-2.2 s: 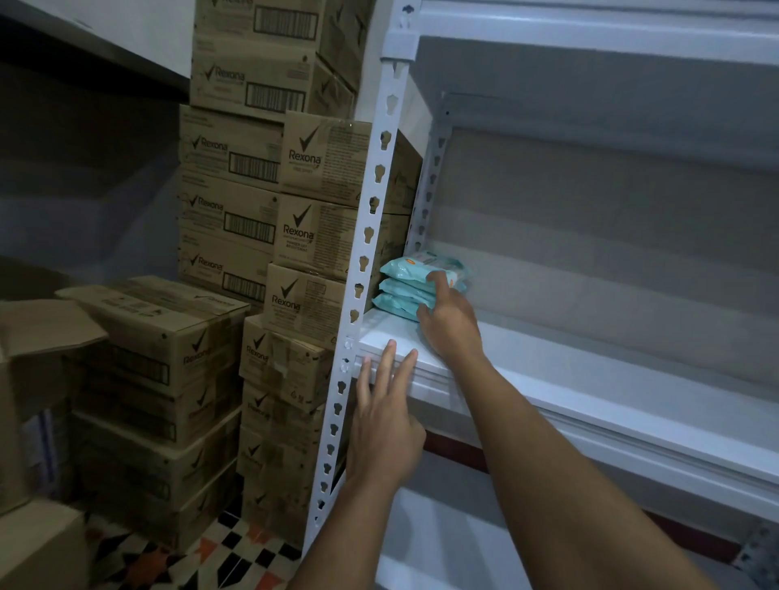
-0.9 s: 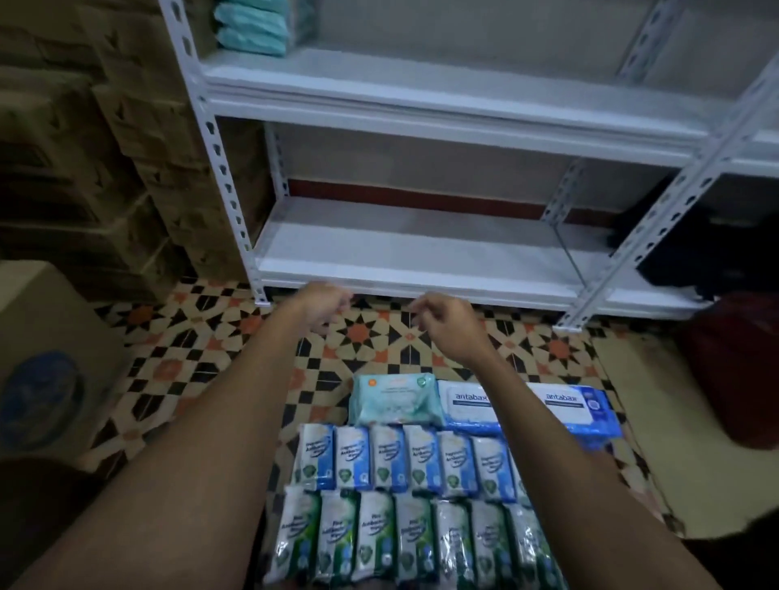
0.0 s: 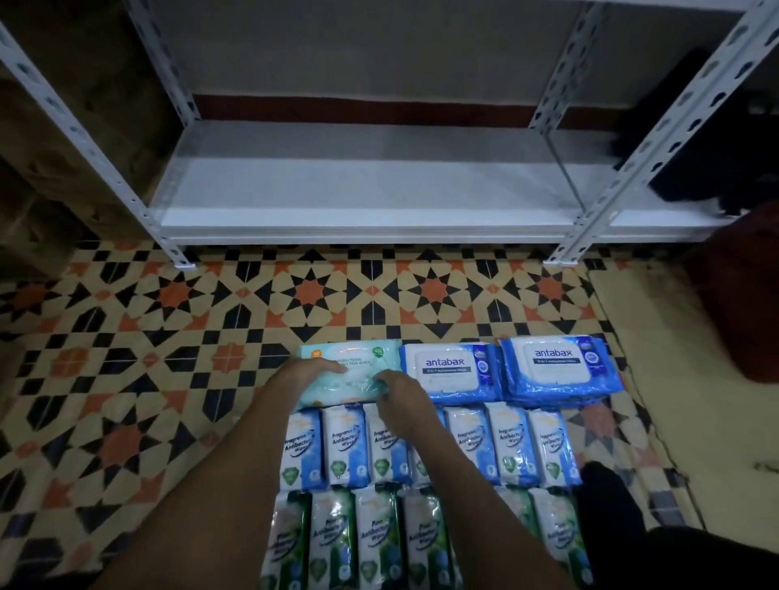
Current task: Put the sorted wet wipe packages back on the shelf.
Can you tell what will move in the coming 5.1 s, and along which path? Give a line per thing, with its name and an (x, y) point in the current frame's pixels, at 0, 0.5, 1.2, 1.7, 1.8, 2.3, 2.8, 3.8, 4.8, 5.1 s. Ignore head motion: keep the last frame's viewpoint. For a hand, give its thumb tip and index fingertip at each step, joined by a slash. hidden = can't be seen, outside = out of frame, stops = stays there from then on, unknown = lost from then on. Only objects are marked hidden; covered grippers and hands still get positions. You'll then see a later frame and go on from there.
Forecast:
stack of two teal wipe packs: (348, 372) (337, 360) outside outside outside outside outside outside stops
left hand: (350, 375)/(332, 372) (342, 363)/(324, 353) outside outside outside outside outside outside (425, 363)/(412, 369) (443, 357)/(419, 369)
right hand: (386, 392)/(376, 379) (376, 387)/(372, 371) outside outside outside outside outside outside (466, 389)/(470, 368) (471, 376)/(484, 350)

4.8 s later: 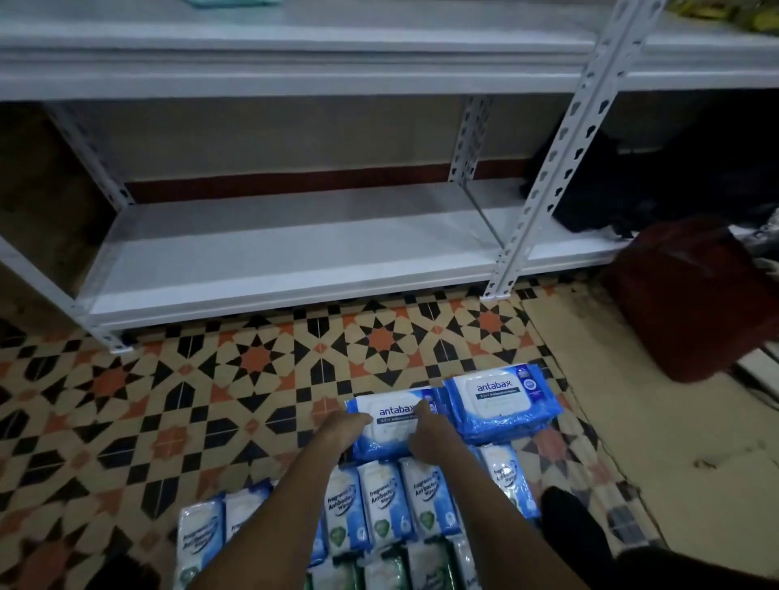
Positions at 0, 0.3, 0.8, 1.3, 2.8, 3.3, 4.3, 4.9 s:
stack of two blue Antabax packs: (393, 421) (395, 422) (327, 348) (291, 4) outside stops
stack of three blue Antabax packs: (502, 400) (502, 400) (502, 400) (502, 400) (502, 400) (502, 400) (426, 393) (361, 340)
left hand: (371, 417)/(360, 424) (390, 407)/(372, 421) (340, 333)/(324, 335) outside (263, 80)/(223, 33) (315, 142)/(288, 53) (394, 371)/(393, 396) (334, 320)/(324, 324)
right hand: (416, 436)/(419, 413) (420, 421)/(431, 392) (365, 361)/(358, 331) outside (340, 5)/outside (377, 155)/(388, 116) (433, 371)/(446, 393) (382, 338)/(379, 337)

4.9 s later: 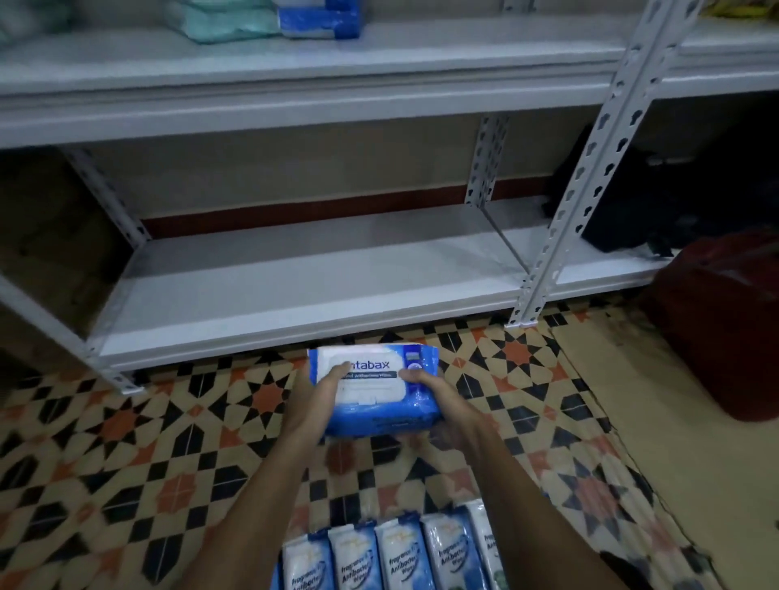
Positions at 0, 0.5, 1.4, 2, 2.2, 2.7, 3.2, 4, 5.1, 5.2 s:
stack of three blue Antabax packs: (374, 388) (516, 37) outside outside outside outside stops
small blue-white wipe pack stack: (489, 541) (489, 541) (489, 541) (489, 541) (489, 541) (489, 541) (489, 541) (551, 550) (511, 463) (480, 443)
small blue-white wipe pack stack: (453, 550) (453, 550) (453, 550) (453, 550) (453, 550) (453, 550) (453, 550) (510, 558) (484, 456) (454, 439)
left hand: (345, 361)/(335, 365) (355, 56)/(343, 0) (340, 142)/(338, 42) (346, 145)/(340, 41) (344, 149)/(341, 42) (347, 149)/(338, 43) (392, 388)/(373, 322) (505, 552)/(481, 477) (479, 468)/(467, 417) (443, 452)/(440, 402)
right hand: (398, 381)/(395, 377) (548, 74)/(540, 71) outside (468, 11)/outside (479, 13)/outside (500, 23)/outside (450, 300)/(439, 281) (567, 558)/(520, 493) (524, 484)/(509, 431) (487, 466)/(477, 413)

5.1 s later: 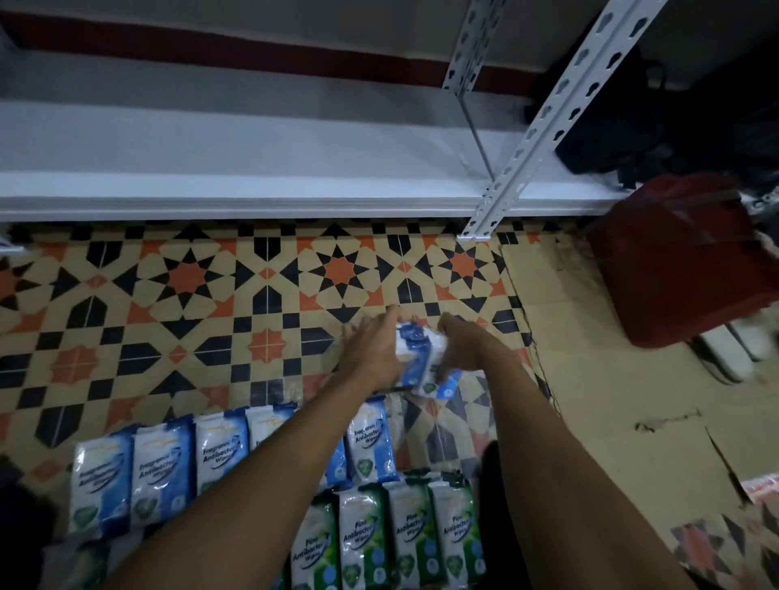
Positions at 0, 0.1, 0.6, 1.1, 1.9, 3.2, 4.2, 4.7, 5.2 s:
small blue-white wipe pack stack: (436, 364) (410, 343) (307, 350) (345, 328) outside outside outside outside outside
small blue-white wipe pack stack: (411, 355) (384, 337) (288, 351) (250, 340) outside outside outside outside outside
left hand: (405, 365)/(402, 319) (373, 348)/(377, 301) (285, 366)/(280, 314) (267, 340)/(240, 341) outside outside outside outside outside
right hand: (444, 382)/(440, 336) (413, 365)/(413, 316) (318, 372)/(318, 319) (336, 338)/(371, 321) outside outside outside outside outside

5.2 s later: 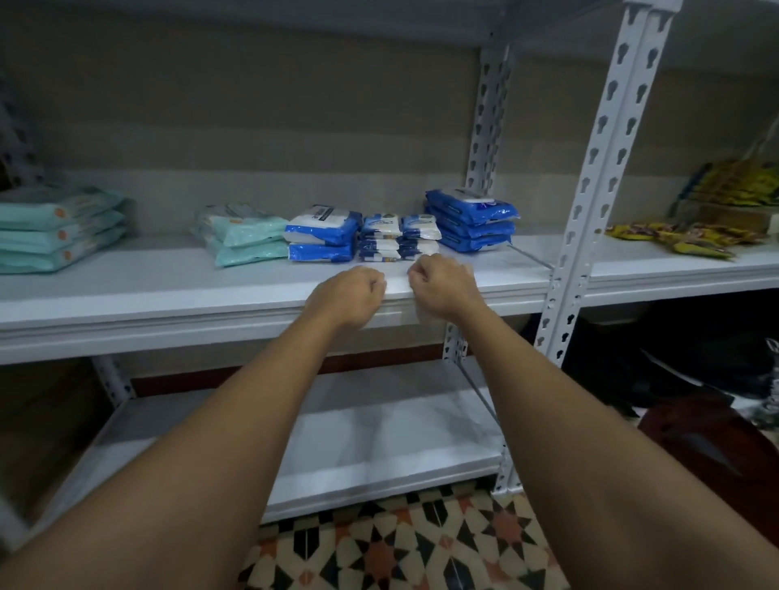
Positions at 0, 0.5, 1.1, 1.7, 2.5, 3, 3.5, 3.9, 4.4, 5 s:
small blue-white wipe pack stack: hidden outside outside outside outside outside (413, 416) (402, 281) (370, 267) (372, 268)
small blue-white wipe pack stack: hidden outside outside outside outside outside (267, 404) (246, 285) (313, 289) (297, 277)
left hand: (383, 279)/(384, 277) (345, 515)/(364, 469) outside outside outside outside (274, 408)/(265, 400) (218, 279)/(233, 274) (281, 259)/(281, 271) (241, 260)/(260, 273)
right hand: (415, 271)/(413, 277) (406, 460)/(403, 426) outside outside outside outside (418, 424)/(420, 423) (407, 280)/(404, 286) (366, 275)/(379, 279) (363, 282)/(377, 281)

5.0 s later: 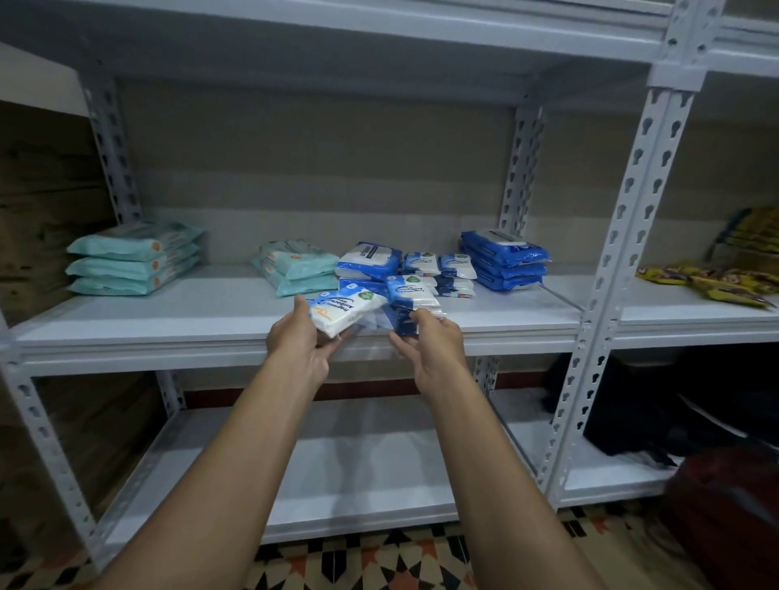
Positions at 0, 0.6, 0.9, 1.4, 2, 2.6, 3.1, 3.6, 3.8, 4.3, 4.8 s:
small blue-white wipe pack stack: (413, 302) (409, 302) (401, 304) (393, 304) (389, 300) (389, 296) (394, 298) (394, 298) hidden hidden hidden
left hand: (307, 294)/(321, 306) (309, 298)/(324, 305) (335, 297)/(353, 309) (356, 296)/(341, 298) (337, 321)/(322, 286) (330, 311)/(339, 307) (329, 368)/(336, 370) outside outside outside outside
right hand: (408, 317)/(419, 315) (399, 301)/(407, 305) (377, 297)/(394, 303) (379, 287)/(403, 289) (406, 324)/(416, 292) (373, 326)/(378, 317) (390, 369)/(383, 360) outside outside outside outside

